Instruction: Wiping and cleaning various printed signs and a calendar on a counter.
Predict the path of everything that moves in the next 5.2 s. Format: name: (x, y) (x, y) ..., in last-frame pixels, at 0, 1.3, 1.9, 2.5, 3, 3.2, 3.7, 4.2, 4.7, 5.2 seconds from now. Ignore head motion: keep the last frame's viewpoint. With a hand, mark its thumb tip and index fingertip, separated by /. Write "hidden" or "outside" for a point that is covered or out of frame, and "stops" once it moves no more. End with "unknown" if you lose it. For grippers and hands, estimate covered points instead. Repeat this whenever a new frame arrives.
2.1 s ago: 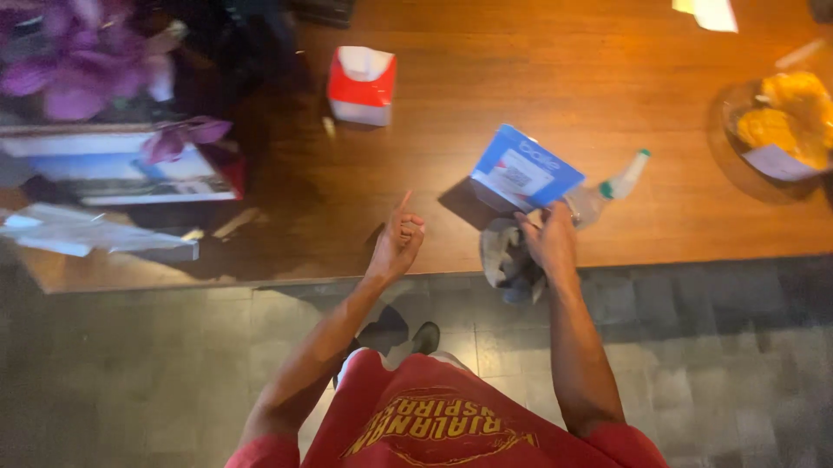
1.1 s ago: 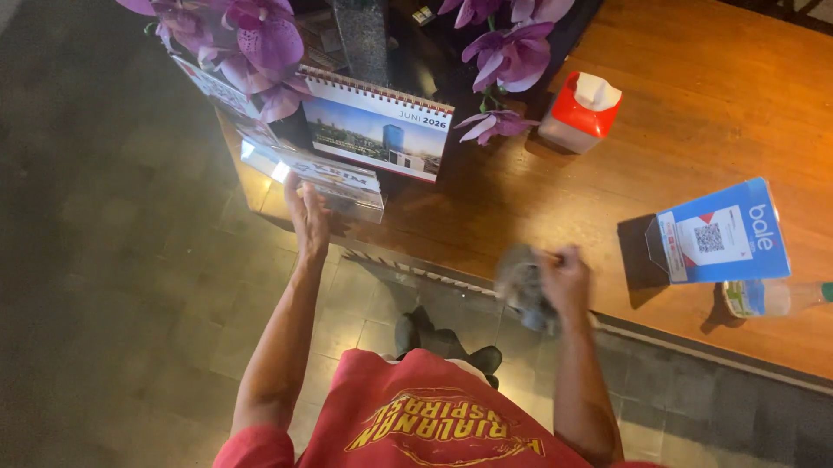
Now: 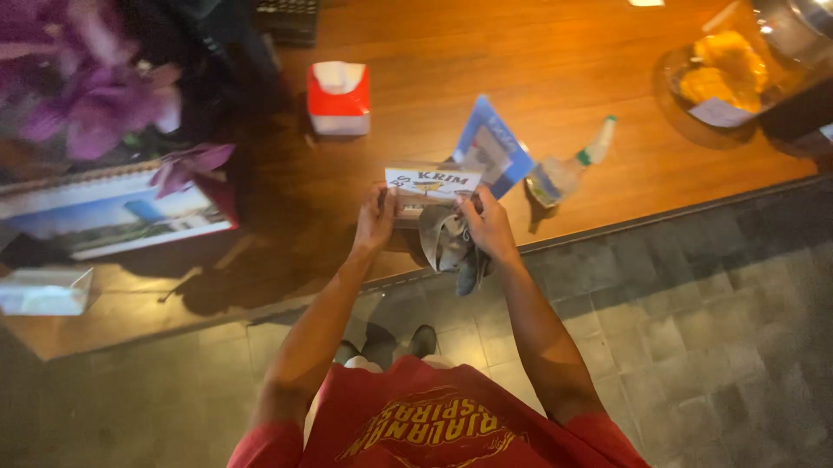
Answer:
grey cleaning cloth: (450, 247) (394, 294) (209, 263) (234, 258) (415, 278) (442, 280) (451, 293) (382, 336) (230, 341) (177, 279)
spiral-bound desk calendar: (117, 212) (117, 212) (123, 204) (144, 207) (378, 216) (404, 218) (409, 223) stops
acrylic Es Krim sign: (429, 192) (445, 170) stops
left hand: (394, 189)/(396, 189) (338, 209)/(325, 186) (53, 219)/(87, 230) (34, 210)/(27, 207) (301, 196)/(290, 194) (334, 201)/(323, 200) (338, 213)/(321, 207) (325, 247)/(304, 227) (215, 308)/(233, 296) (135, 304)/(111, 290)
right hand: (460, 200)/(462, 195) (384, 244)/(384, 240) (176, 213)/(191, 187) (228, 205)/(235, 196) (432, 231)/(440, 223) (456, 236)/(464, 229) (454, 255)/(479, 237) (388, 305)/(410, 309) (245, 329)/(222, 311) (203, 270)/(181, 253)

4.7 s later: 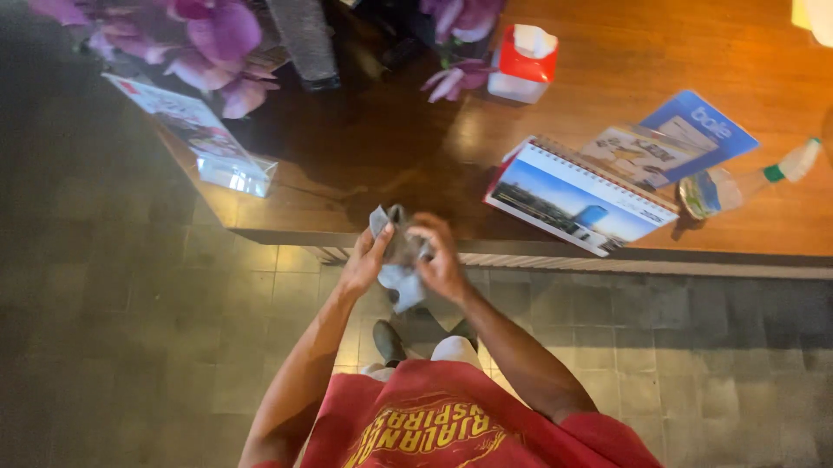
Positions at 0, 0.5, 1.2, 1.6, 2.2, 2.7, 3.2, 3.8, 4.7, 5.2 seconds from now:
grey cleaning cloth: (400, 260) (351, 195) (380, 166) (390, 161) (413, 157) (429, 145) (422, 122) (394, 113) (382, 126) (345, 152)
left hand: (391, 227)/(401, 222) (326, 204)/(309, 187) (293, 196)/(263, 180) (327, 172)/(311, 153) (391, 76)/(388, 75) (415, 83)/(417, 69) (406, 92)/(397, 69) (355, 114)/(345, 86) (343, 151)/(332, 123) (302, 192)/(282, 171)
right hand: (418, 252)/(411, 230) (373, 194)/(362, 173) (392, 140)/(380, 127) (387, 133)/(390, 115) (414, 148)/(421, 131) (471, 109)/(457, 98) (428, 96)/(443, 73) (371, 69)/(371, 52) (374, 121)/(370, 105) (296, 100)/(298, 98)

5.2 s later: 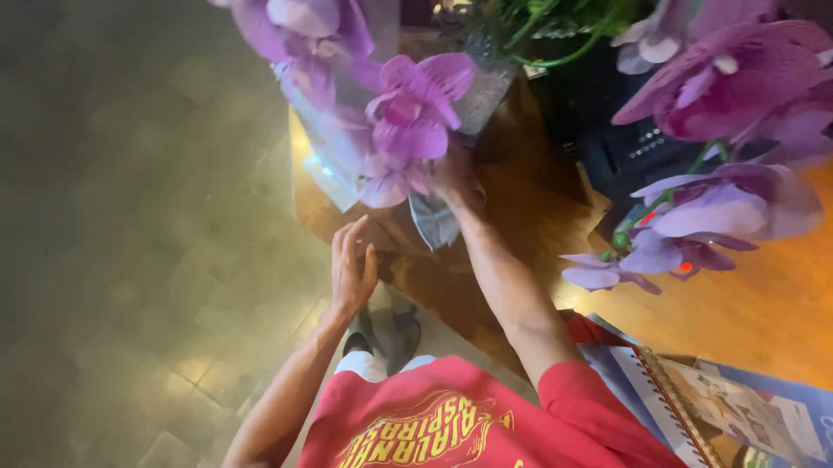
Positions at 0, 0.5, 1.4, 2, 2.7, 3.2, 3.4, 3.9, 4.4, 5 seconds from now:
grey cleaning cloth: (435, 218) (430, 213) (435, 273) (369, 339) (459, 270) (416, 282) (494, 262) (404, 295) (354, 269) (518, 166)
left hand: (372, 249)/(364, 221) (358, 225)/(334, 194) (360, 233)/(338, 199) (333, 254)/(325, 221) (380, 280)/(373, 248) (380, 286)/(370, 254) (362, 294)/(347, 262) (326, 310)/(305, 282) (334, 280)/(316, 250) (405, 263)/(401, 226)
right hand: (420, 147)/(422, 143) (397, 158)/(398, 135) (405, 257)/(401, 254) (360, 314)/(351, 309) (448, 297)/(453, 270) (410, 298)/(398, 279) (481, 276)/(484, 260) (405, 317)/(395, 301) (347, 286)/(337, 273) (495, 151)/(519, 129)

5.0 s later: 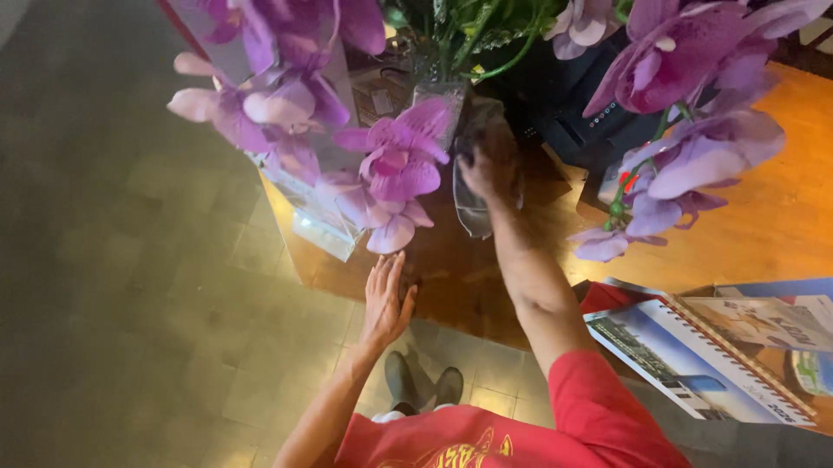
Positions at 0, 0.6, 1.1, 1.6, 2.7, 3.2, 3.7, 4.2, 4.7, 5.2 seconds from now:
grey cleaning cloth: (484, 162) (537, 218) (534, 213) (466, 233) (429, 249) (445, 307) (575, 374) (728, 427) (632, 362) (649, 348)
spiral-bound desk calendar: (696, 360) (696, 360) (696, 360) (696, 360) (696, 360) (696, 360) (696, 360) (678, 362) (688, 363) (695, 362)
left hand: (412, 287)/(397, 253) (447, 277)/(442, 243) (439, 284)/(438, 252) (417, 301)/(408, 261) (395, 304)/(381, 270) (448, 307)/(443, 283) (617, 340)/(614, 302) (667, 336)/(644, 301) (651, 321)/(647, 313) (661, 328)/(661, 305)
right hand: (459, 156)/(474, 129) (549, 193)/(571, 177) (533, 197)/(549, 179) (485, 214)/(492, 195) (407, 239)/(406, 221) (440, 326)/(437, 306) (581, 408)/(581, 389) outside/(759, 460) (609, 366)/(611, 352) (633, 368)/(633, 358)

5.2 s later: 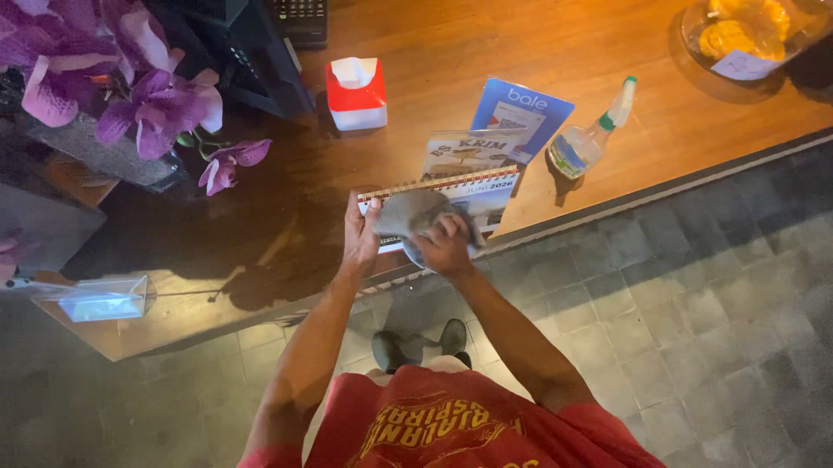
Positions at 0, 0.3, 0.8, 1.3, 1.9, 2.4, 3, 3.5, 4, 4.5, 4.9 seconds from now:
grey cleaning cloth: (423, 218) (512, 214) (456, 264) (451, 221) (385, 157) (394, 266) (397, 237) (398, 195) (426, 230) (413, 246) (333, 237)
spiral-bound desk calendar: (439, 208) (438, 210) (387, 224) (394, 221) (380, 221) (383, 213) (370, 224) (366, 243) (371, 237) (322, 246) (237, 199)
left hand: (377, 199)/(377, 182) (377, 198)/(376, 186) (338, 155)/(343, 154) (393, 222)/(346, 179) (378, 218)/(356, 182) (374, 220)/(359, 184) (370, 218)/(360, 184) (352, 230)/(346, 203) (396, 300)/(338, 295) (266, 293)/(245, 289) (157, 214)/(144, 206)
right hand: (424, 242)/(414, 234) (502, 237)/(503, 219) (482, 284)/(468, 262) (455, 251)/(449, 228) (390, 191)/(389, 168) (395, 296)/(382, 279) (395, 278)/(392, 250) (401, 213)/(400, 186) (388, 193)/(390, 165) (369, 220)/(370, 207) (301, 188)/(304, 178)

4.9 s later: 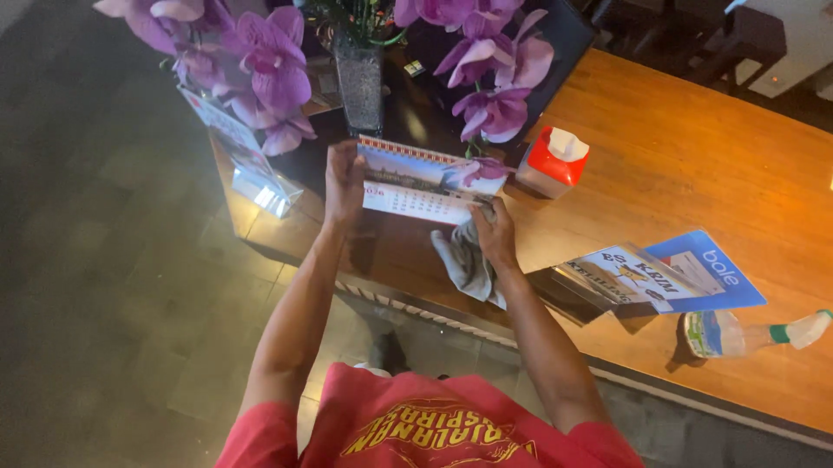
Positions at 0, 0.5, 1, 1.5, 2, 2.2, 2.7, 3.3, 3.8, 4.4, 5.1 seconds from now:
grey cleaning cloth: (465, 260) (450, 238) (438, 232) (459, 273) (613, 367) (635, 358) (590, 356) (671, 331) (672, 323) (568, 315) (601, 345)
spiral-bound desk calendar: (423, 183) (414, 155) (402, 148) stops
acrylic Es Krim sign: (622, 279) (622, 279) (622, 279) (622, 279) (622, 279) (616, 283) (574, 262) (548, 267) (579, 292) (576, 300) (569, 292)
left hand: (362, 156)/(358, 144) (362, 155)/(358, 146) (355, 146)/(354, 139) (375, 181)/(353, 157) (571, 266)/(575, 242) (589, 273)/(586, 249) (568, 290)/(561, 272) (532, 260)/(536, 260) (551, 262)/(569, 268) (524, 270)/(549, 273) (532, 259)/(538, 259)
right hand: (470, 206)/(476, 200) (471, 182)/(477, 175) (461, 187)/(462, 178) (491, 248)/(505, 233) (642, 331)/(668, 318) (633, 316)/(648, 296) (583, 342)/(584, 321) (711, 315)/(716, 295) (650, 335)/(684, 306) (561, 334)/(567, 295) (598, 347)/(584, 339)

